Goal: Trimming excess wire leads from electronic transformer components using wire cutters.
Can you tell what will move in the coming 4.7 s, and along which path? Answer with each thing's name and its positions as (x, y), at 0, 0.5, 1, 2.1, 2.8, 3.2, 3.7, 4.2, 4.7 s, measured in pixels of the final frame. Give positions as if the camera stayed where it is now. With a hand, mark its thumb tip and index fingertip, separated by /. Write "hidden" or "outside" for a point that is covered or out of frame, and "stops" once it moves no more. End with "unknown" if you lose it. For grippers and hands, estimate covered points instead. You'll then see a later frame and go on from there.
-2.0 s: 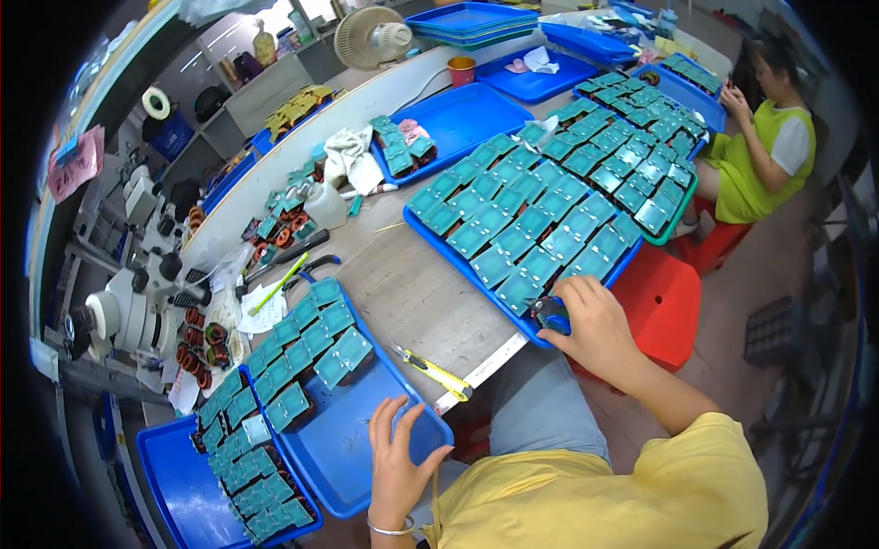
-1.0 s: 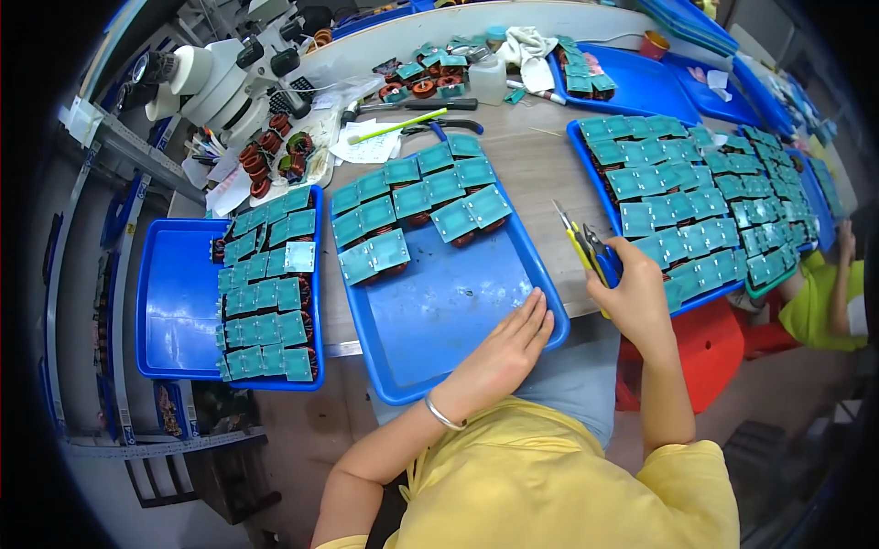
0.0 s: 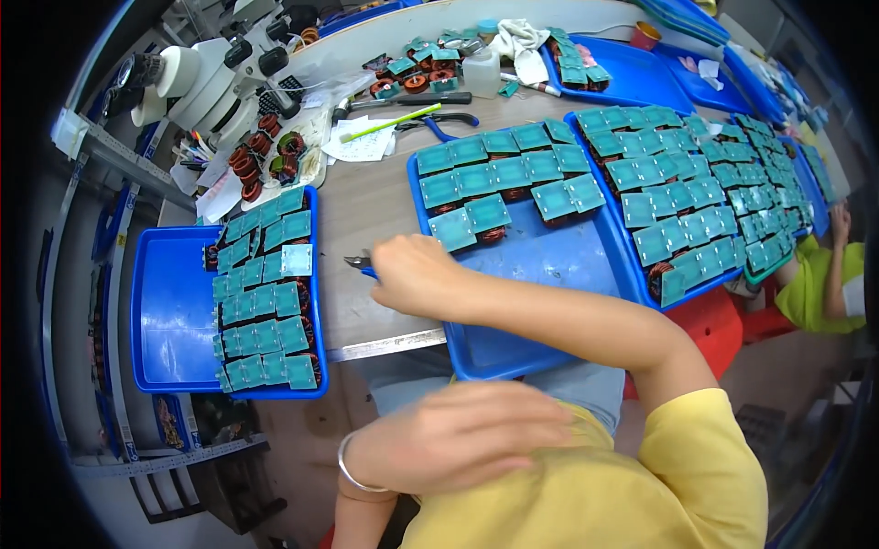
blue-handled wire cutters: (369, 268) (550, 278) (609, 305) (606, 305) (642, 354) (603, 368) (626, 391) (640, 398) (648, 423)
yellow utility knife: (427, 274) (364, 288) stops
copper coil with green board: (452, 231) (455, 232) (446, 280) (513, 361) (502, 352) (524, 396) (556, 425) (589, 429) (600, 443)
left hand: (530, 454)/(561, 421) (467, 260)/(441, 209) (464, 306)/(436, 245) (464, 357)/(511, 324) (466, 381)/(507, 319) (559, 443)/(538, 345) (587, 455)/(588, 374) (611, 464)/(627, 388) (620, 479)/(638, 406)
right hand: (387, 281)/(395, 263) (539, 299)/(553, 284) (574, 342)/(587, 312) (538, 379)/(566, 307) (562, 387)/(595, 323) (583, 403)/(616, 338) (606, 419)/(645, 359) (618, 422)/(652, 380) (624, 447)/(662, 402)

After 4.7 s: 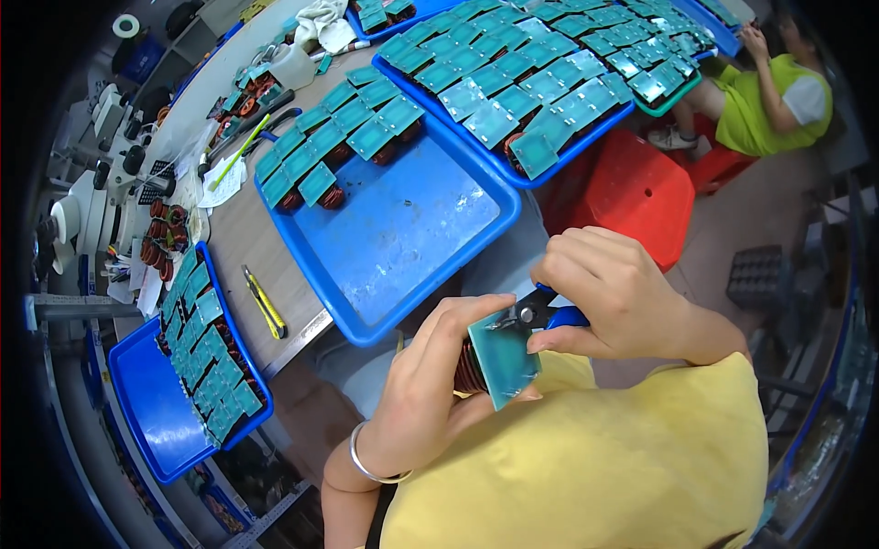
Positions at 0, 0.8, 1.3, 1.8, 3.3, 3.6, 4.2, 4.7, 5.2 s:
blue-handled wire cutters: (543, 314) (628, 285) (539, 336) (540, 344) (487, 212) (470, 214) (466, 192) (458, 176) (278, 243)
copper coil with green board: (501, 358) (481, 333) (463, 314) (471, 324) (466, 207) (464, 204) stops
copper coil with green board: (319, 185) (319, 185) (319, 185) (319, 185) (319, 185) (317, 191) (359, 237) (368, 256) (244, 361)
left hand: (537, 395)/(502, 299) (518, 372)/(496, 297) (509, 363)/(458, 270) (518, 372)/(468, 278) (391, 229)/(337, 189) (339, 197)/(303, 187) (364, 273)/(300, 209) (369, 296)/(326, 238) (239, 377)/(248, 337)
right hand: (524, 354)/(551, 282) (604, 330)/(611, 287) (524, 375)/(550, 305) (525, 382)/(560, 312) (483, 250)/(485, 205) (464, 241)/(487, 193) (451, 238)/(440, 183) (412, 268)/(422, 199) (280, 265)/(286, 248)

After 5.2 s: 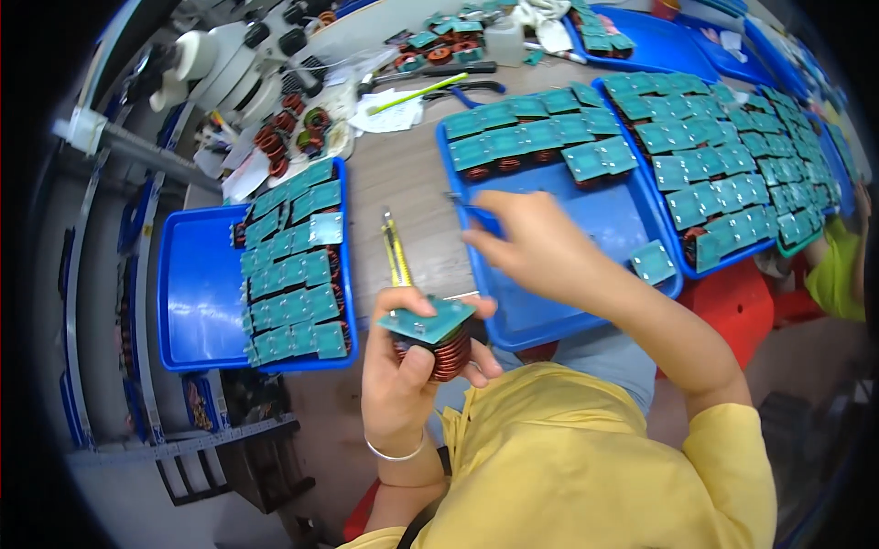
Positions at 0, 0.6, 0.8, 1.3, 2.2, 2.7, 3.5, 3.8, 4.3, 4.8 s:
blue-handled wire cutters: (477, 211) (393, 221) (420, 204) (587, 269) (651, 338) (643, 313) (643, 364) (645, 370) stops
yellow utility knife: (396, 251) (434, 268) (422, 223) (573, 309) (617, 364) (621, 345) (607, 374) (609, 380) stops
copper coil with green board: (430, 327) (351, 370) (350, 384) (405, 356) (523, 322) (514, 286) (531, 326) stops
left hand: (428, 346)/(432, 298) (378, 405)/(366, 307) (315, 425)/(381, 304) (361, 409)/(434, 313) (552, 345)/(537, 299) (537, 321)/(491, 256) (574, 384)/(530, 316) (575, 384)/(530, 314) (575, 388)/(528, 318) (575, 392)/(529, 318)
right hand: (471, 235)/(479, 220) (409, 233)/(405, 214) (421, 230)/(415, 203) (564, 306)/(538, 268) (614, 383)/(581, 340) (611, 357)/(586, 316) (611, 394)/(578, 363) stops

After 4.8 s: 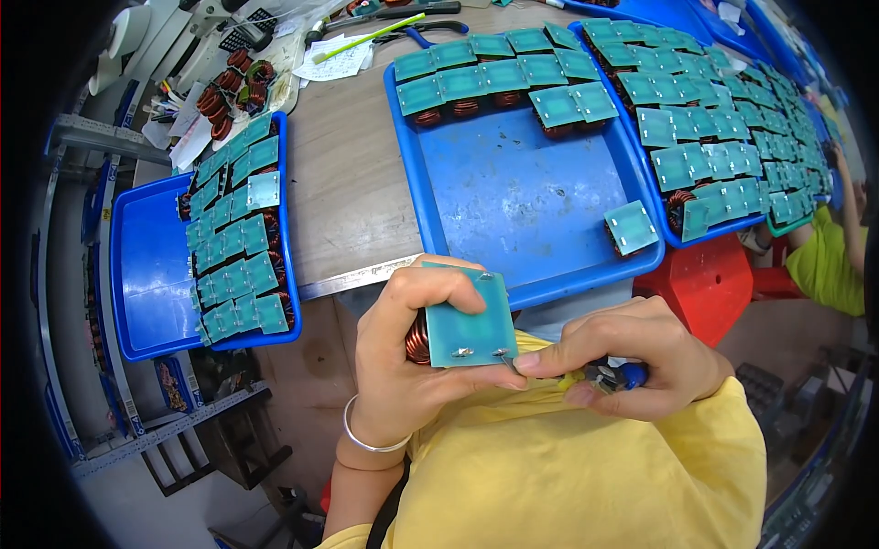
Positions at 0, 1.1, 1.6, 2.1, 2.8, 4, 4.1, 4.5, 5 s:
blue-handled wire cutters: (617, 375) (619, 376) (613, 388) (612, 387) (598, 380) (600, 386) (600, 386) (600, 385) (601, 396)
yellow utility knife: (571, 379) (571, 376) (568, 396) (565, 400) (563, 376) (557, 399) stops
copper coil with green board: (467, 321) (448, 311) (464, 329) (474, 344) (462, 326) (460, 341) stops
left hand: (530, 389)/(470, 299) (506, 358)/(441, 290) (511, 394)/(461, 304) (529, 409)/(478, 326) (523, 371)/(447, 297) (521, 414)/(464, 321) stops
right hand: (571, 394)/(527, 365) (564, 392)/(527, 360) (573, 420)/(527, 376) (571, 421)/(531, 388) (552, 385)/(515, 360) (558, 424)/(516, 385) (559, 422)/(517, 386) (559, 421)/(518, 387) (552, 414)/(508, 387)

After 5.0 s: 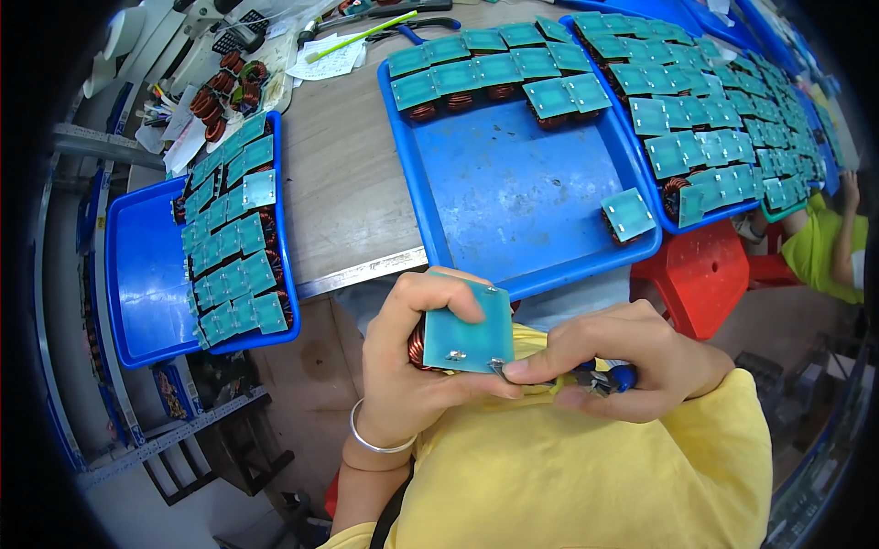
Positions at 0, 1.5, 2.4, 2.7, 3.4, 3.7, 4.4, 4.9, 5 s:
blue-handled wire cutters: (607, 377) (605, 356) (604, 353) (589, 329) (591, 337) (586, 324) (616, 261) (644, 259) (641, 251)
yellow utility knife: (563, 384) (562, 367) (559, 362) (555, 342) (553, 352) (552, 337) (620, 322) (648, 311) (644, 301)
copper coil with green board: (466, 328) (461, 315) (455, 317) (450, 302) (448, 308) (450, 298) (267, 102) (262, 45) (268, 48)
left hand: (526, 395)/(469, 307) (523, 381)/(463, 295) (519, 368)/(456, 297) (510, 332)/(451, 283) (510, 352)/(446, 289) (504, 334)/(445, 279) (285, 109)/(250, 93) (263, 46)/(262, 36) (263, 45)/(265, 41)
right hand: (559, 400)/(514, 372) (558, 394)/(524, 363) (558, 389)/(524, 361) (549, 367)/(519, 337) (546, 377)/(515, 347) (543, 360)/(513, 333) (580, 301)/(559, 267) (609, 291)/(585, 253) (605, 286)/(584, 249)

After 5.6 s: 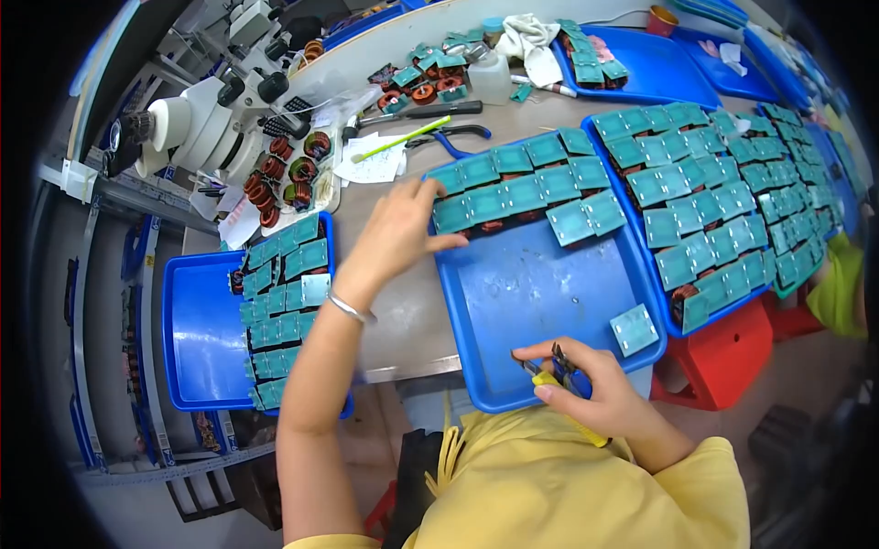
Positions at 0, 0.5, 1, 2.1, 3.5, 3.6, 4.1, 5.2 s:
blue-handled wire cutters: (570, 375) (516, 334) (389, 286) (563, 417) (384, 321) (384, 319) (391, 309) (554, 479)
yellow utility knife: (560, 398) (517, 369) hidden (392, 358) (394, 319) (388, 316) (362, 350) (490, 489)
copper coil with green board: (450, 215) (375, 301) (395, 423) (448, 428) (423, 462) (414, 463) (389, 455) (449, 448)
left hand: (451, 232)/(438, 189) (420, 314)/(375, 259) (398, 445)/(405, 367) (444, 452)/(479, 369) (454, 498)/(441, 416) (459, 498)/(423, 426) (410, 486)/(415, 413) (502, 491)/(460, 430)
right hand: (541, 392)/(524, 356) (498, 349)/(491, 309) (400, 297)/(406, 286) (543, 448)/(552, 379) (398, 332)/(397, 315) (406, 323)/(400, 311) (406, 336)/(391, 304) (538, 495)/(492, 475)

